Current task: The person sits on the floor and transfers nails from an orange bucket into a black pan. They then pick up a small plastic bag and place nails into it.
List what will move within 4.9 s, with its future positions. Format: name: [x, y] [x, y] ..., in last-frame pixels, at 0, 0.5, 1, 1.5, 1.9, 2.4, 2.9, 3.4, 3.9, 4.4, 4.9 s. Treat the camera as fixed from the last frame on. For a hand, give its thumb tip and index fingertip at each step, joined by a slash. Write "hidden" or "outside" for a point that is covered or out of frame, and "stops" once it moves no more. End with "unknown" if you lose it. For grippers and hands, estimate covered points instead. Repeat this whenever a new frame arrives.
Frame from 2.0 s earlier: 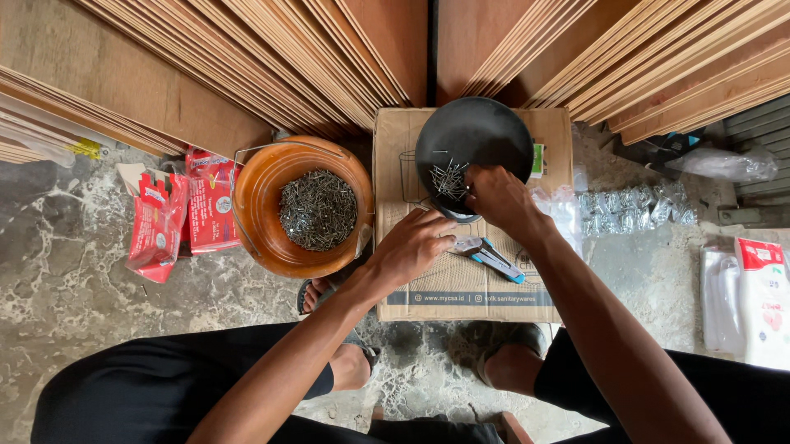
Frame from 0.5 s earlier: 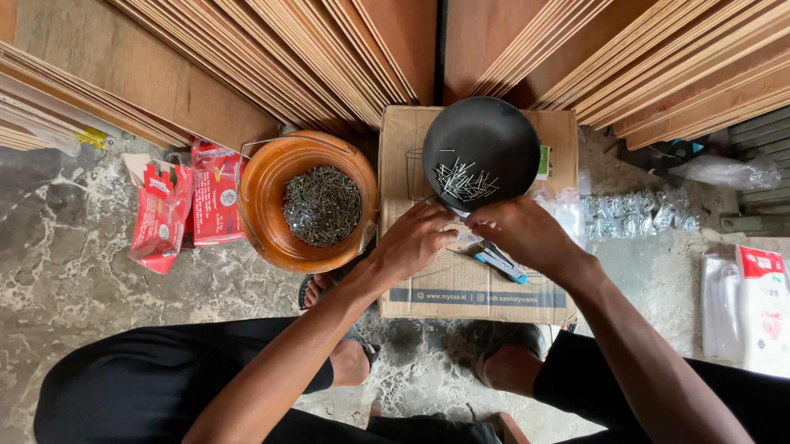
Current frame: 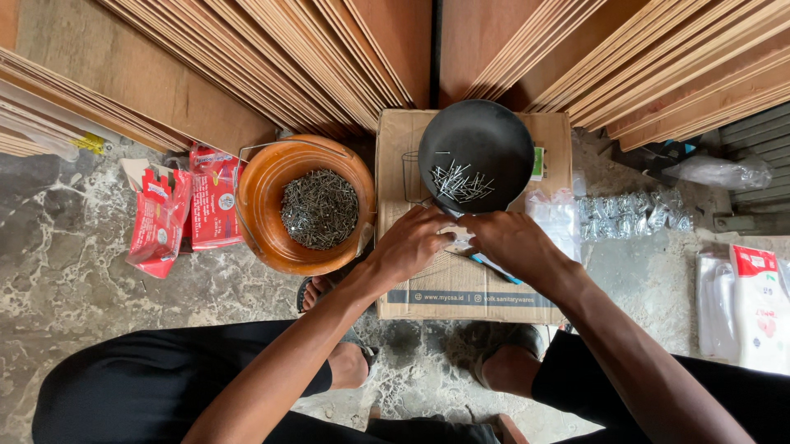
right hand: [471, 243]/[459, 231] [463, 198]/[465, 187] [468, 197]/[468, 188] [478, 188]/[471, 184] [470, 209]/[459, 207] [464, 229]/[459, 225] [476, 250]/[474, 246] [483, 204]/[484, 203] [467, 196]/[472, 199] [469, 209]/[475, 199] [466, 242]/[466, 240]

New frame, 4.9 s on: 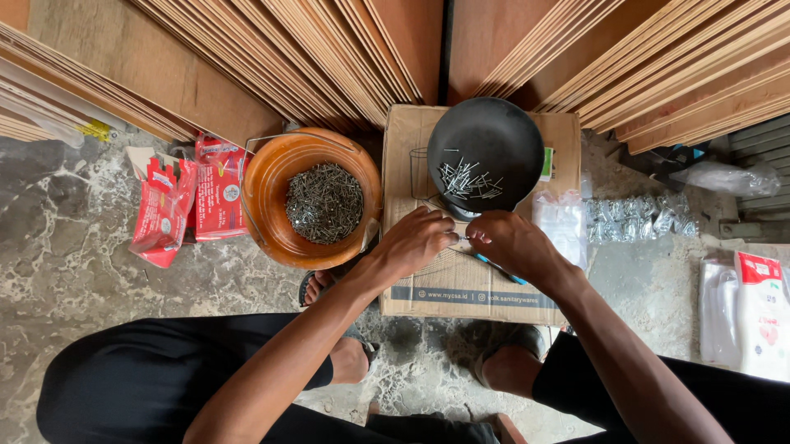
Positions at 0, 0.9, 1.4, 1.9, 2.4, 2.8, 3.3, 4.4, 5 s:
right hand: [472, 241]/[472, 238] [465, 201]/[461, 189] [464, 196]/[468, 193] [481, 215]/[479, 213] [475, 241]/[474, 242] [478, 228]/[474, 227] [464, 195]/[464, 187] [489, 187]/[481, 177] [471, 233]/[463, 226]

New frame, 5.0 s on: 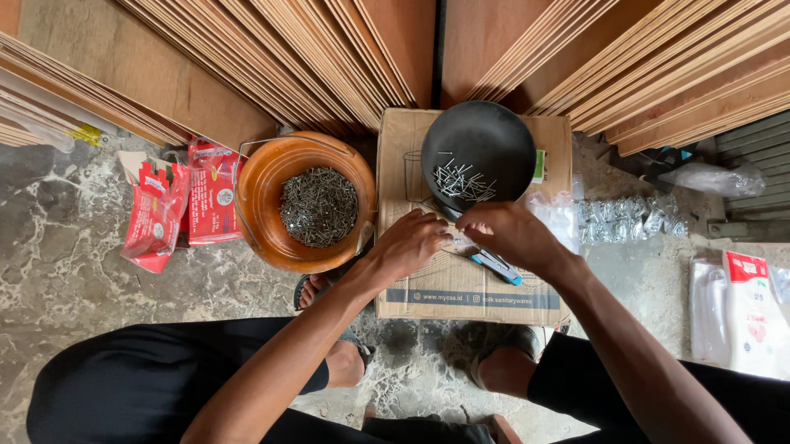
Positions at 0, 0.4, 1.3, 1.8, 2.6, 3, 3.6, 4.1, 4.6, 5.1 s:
right hand: [466, 234]/[457, 227] [459, 237]/[456, 233] [473, 220]/[470, 221] [463, 194]/[466, 189] [469, 203]/[473, 203] [464, 243]/[469, 241] [466, 217]/[468, 215] [464, 194]/[466, 192] [477, 189]/[476, 185] [465, 243]/[468, 241]

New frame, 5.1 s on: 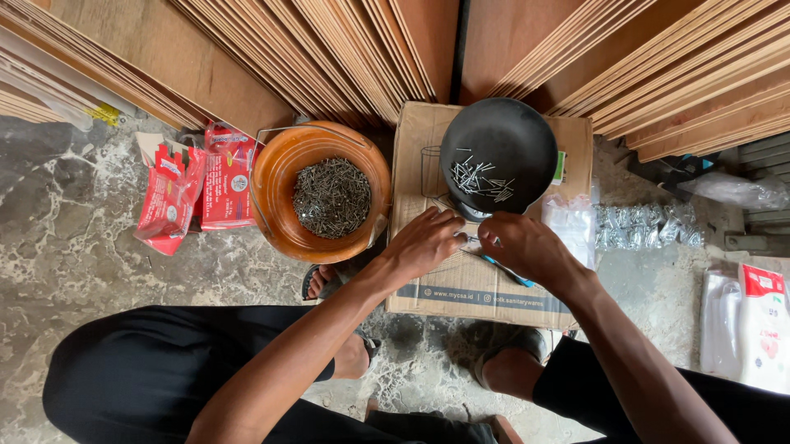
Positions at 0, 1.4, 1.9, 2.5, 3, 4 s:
right hand: [481, 242]/[485, 240] [480, 198]/[480, 191] [488, 192]/[489, 190] [481, 242]/[474, 238] [485, 210]/[481, 209] [476, 194]/[486, 190]

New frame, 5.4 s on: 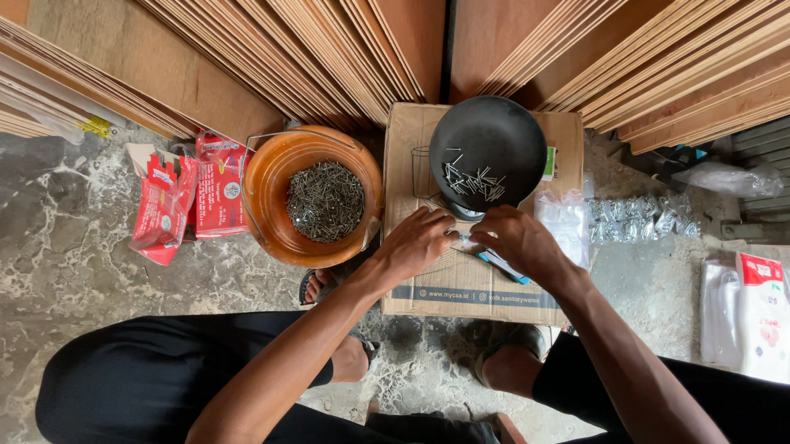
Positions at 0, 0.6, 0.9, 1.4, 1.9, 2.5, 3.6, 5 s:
small bunch of steel nails: [473, 183] [459, 178] [457, 178] [466, 180] [476, 184] [476, 184] [455, 174] [474, 183]
right hand: [471, 241]/[472, 238] [466, 187]/[475, 186] [462, 189]/[476, 190] [480, 183]/[485, 180] [468, 242]/[477, 239] [472, 239]/[473, 233] [462, 188]/[468, 189] [466, 231]/[473, 227]

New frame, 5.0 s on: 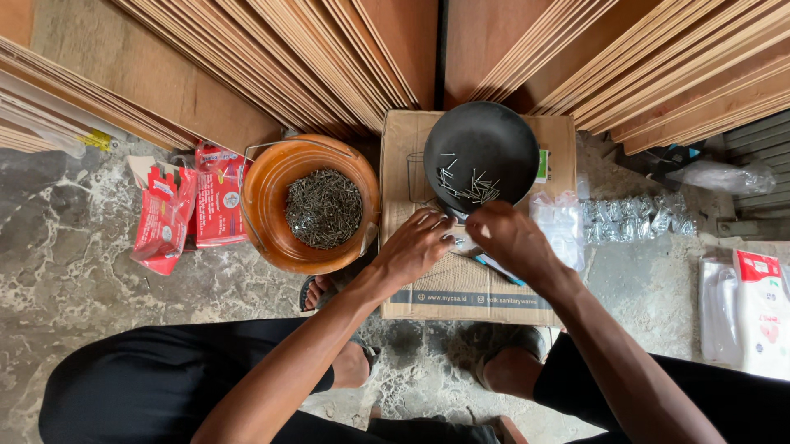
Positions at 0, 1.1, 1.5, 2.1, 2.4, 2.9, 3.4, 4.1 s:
small bunch of steel nails: [470, 187] [451, 179] [469, 188] [473, 189] [473, 189] [453, 183] stops
right hand: [463, 234]/[470, 231] [456, 194]/[468, 189] [481, 187]/[478, 182] [471, 239]/[473, 236] [466, 238]/[468, 237] [464, 196]/[465, 192] [456, 191]/[461, 190] [460, 207]/[466, 208]

